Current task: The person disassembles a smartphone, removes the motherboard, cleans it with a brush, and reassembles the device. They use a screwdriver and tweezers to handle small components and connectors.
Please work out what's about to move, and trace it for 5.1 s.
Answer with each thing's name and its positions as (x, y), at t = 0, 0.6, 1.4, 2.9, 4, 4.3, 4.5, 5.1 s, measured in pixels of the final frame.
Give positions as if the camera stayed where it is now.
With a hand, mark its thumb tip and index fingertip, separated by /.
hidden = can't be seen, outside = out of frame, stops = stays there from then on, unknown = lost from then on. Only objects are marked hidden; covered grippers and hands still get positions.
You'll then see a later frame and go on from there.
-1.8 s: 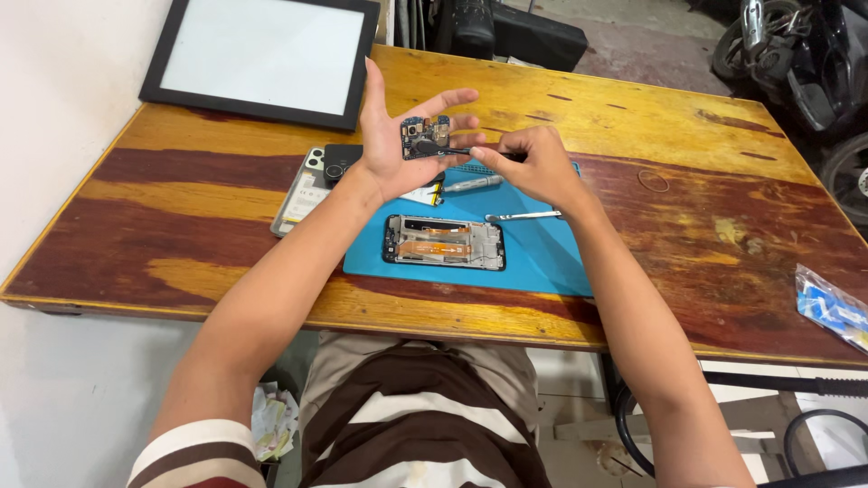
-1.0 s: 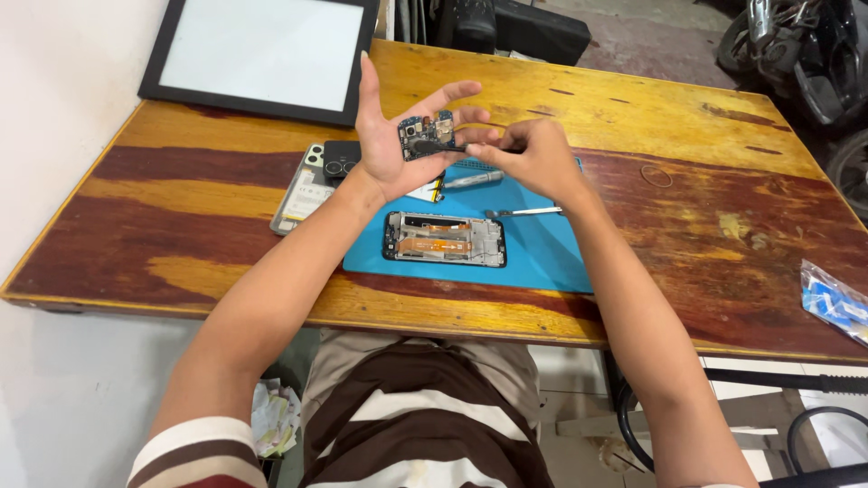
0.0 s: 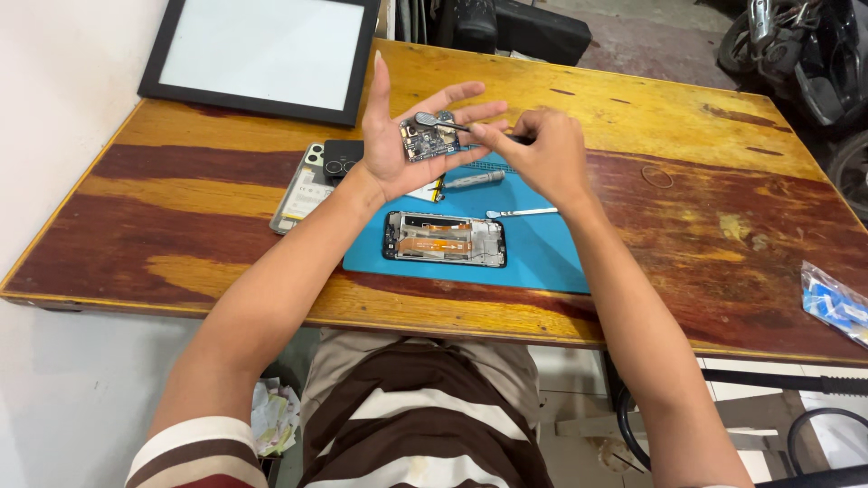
phone motherboard: (430, 137) (426, 135) (415, 129) (415, 125) (417, 133) (423, 136) (419, 131) (426, 134)
black cleaning brush: (473, 130) (472, 129) (464, 135) (453, 155) (472, 143) (458, 147) (485, 135) (495, 125)
left hand: (371, 63)/(482, 85) (376, 63)/(477, 85) (367, 62)/(469, 78) (355, 55)/(458, 68) (367, 60)/(465, 77) (377, 65)/(476, 86) (369, 61)/(468, 79) (384, 64)/(474, 77)
right hand: (478, 132)/(517, 147) (479, 132)/(521, 152) (475, 138)/(516, 154) (460, 164)/(497, 169) (478, 143)/(516, 156) (465, 151)/(492, 161) (487, 138)/(525, 152) (503, 128)/(539, 144)

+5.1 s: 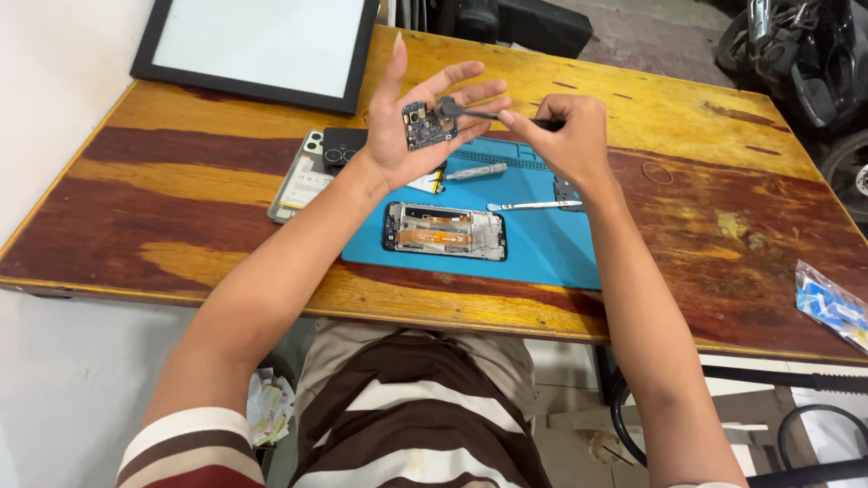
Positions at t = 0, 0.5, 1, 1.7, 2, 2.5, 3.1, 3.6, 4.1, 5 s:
phone motherboard: (430, 123) (427, 122) (431, 121) (431, 122) (431, 123) (429, 121) (432, 123) (428, 120) (416, 107) (415, 103)
black cleaning brush: (499, 117) (433, 216) (430, 212) (424, 212) (419, 209) (413, 212) (415, 207) (439, 174) (460, 135) (473, 126)
left hand: (389, 48)/(481, 66) (396, 46)/(469, 66) (395, 47)/(474, 65) (389, 43)/(474, 67) (389, 45)/(476, 68) (382, 41)/(473, 64) (390, 46)/(477, 73) (383, 38)/(478, 65) (346, 21)/(464, 44) (339, 23)/(450, 35)
right hand: (507, 119)/(543, 138) (433, 221)/(429, 147) (432, 219)/(428, 144) (427, 223)/(426, 144) (425, 219)/(426, 145) (420, 224)/(424, 149) (421, 218)/(425, 149) (447, 183)/(461, 153) (473, 135)/(502, 150) (486, 127)/(518, 141)

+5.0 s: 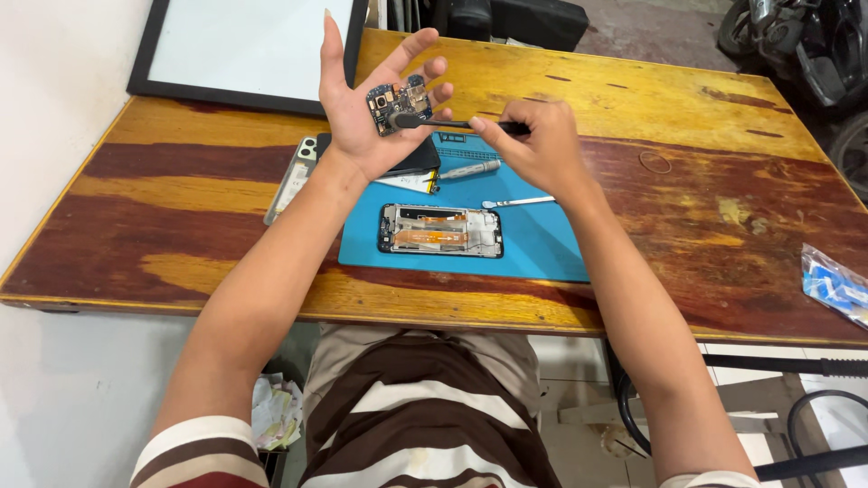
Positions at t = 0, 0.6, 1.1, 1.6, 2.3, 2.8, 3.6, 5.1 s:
phone motherboard: (400, 104) (413, 112) (412, 108) (417, 117) (419, 126) (476, 112) (442, 111) (439, 130)
black cleaning brush: (461, 125) (465, 129) (459, 131) (473, 121) (479, 108) (487, 88) (483, 127) (481, 125)
left hand: (320, 29)/(431, 35) (343, 38)/(450, 46) (338, 43)/(438, 43) (347, 45)/(449, 52) (383, 74)/(429, 81) (470, 111)/(459, 89) (439, 134)/(431, 92) (431, 140)/(433, 97)
right hand: (473, 125)/(508, 138) (476, 131)/(504, 131) (474, 134)/(503, 141) (484, 125)/(511, 135) (494, 107)/(530, 132) (481, 123)/(484, 132) (484, 136)/(507, 141) (493, 129)/(513, 138)

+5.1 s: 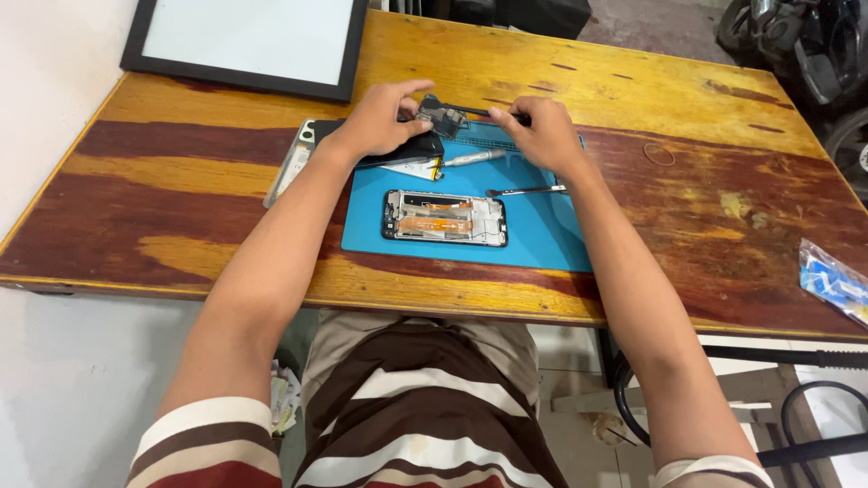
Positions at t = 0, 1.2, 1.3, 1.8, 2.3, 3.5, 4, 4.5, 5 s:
phone motherboard: (439, 117) (441, 118) (442, 116) (442, 116) (442, 120) (448, 120) (446, 115) (451, 103) (473, 107)
black cleaning brush: (481, 113) (504, 115) (514, 112) (471, 114) (463, 117) (481, 129) (513, 128) (481, 137) (481, 137)
left hand: (431, 127)/(434, 83) (428, 118)/(430, 112) (427, 118)/(429, 112) (426, 123)/(431, 112) (430, 125)/(434, 115) (434, 121)/(433, 122) (431, 106)/(434, 109) (432, 94)/(431, 103) (457, 98)/(450, 109)
right hand: (494, 116)/(512, 126) (516, 117)/(539, 132) (526, 111)/(549, 130) (504, 114)/(534, 131) (489, 120)/(515, 133) (490, 139)/(523, 140) (524, 133)/(563, 134) (510, 153)/(521, 105) (491, 113)/(496, 105)

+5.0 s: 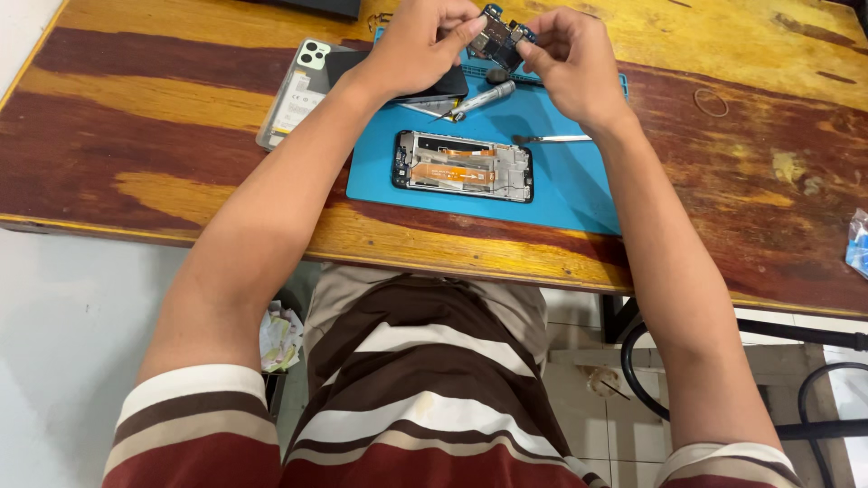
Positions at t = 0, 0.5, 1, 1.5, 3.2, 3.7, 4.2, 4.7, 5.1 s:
phone motherboard: (500, 38) (499, 42) (524, 60) (538, 80) hidden hidden (405, 62) stops
black cleaning brush: (532, 80) (532, 80) (532, 80) hidden hidden hidden (601, 56) (617, 114) (595, 120)
left hand: (483, 26)/(472, 40) (487, 26)/(480, 34) (508, 50)/(514, 43) (531, 70)/(526, 59) unknown
right hand: (520, 47)/(527, 37) (523, 55)/(519, 44) (507, 84)/(510, 66) (548, 79)/(521, 78) unknown

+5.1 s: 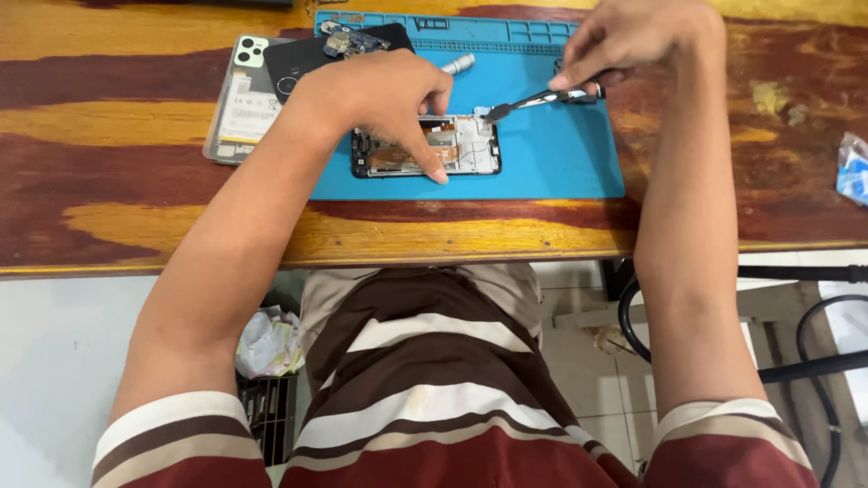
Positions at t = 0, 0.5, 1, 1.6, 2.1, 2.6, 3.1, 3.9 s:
black cleaning brush: (547, 94) (547, 113) (552, 125) (548, 109) (539, 113) (545, 109) (534, 107) (538, 104)
right hand: (553, 91)/(574, 99) (553, 106)/(567, 105) (554, 117)/(572, 111) (555, 107)/(572, 103) (544, 110)/(561, 108) (553, 109)/(566, 103) (544, 108)/(560, 98) (545, 104)/(573, 93)

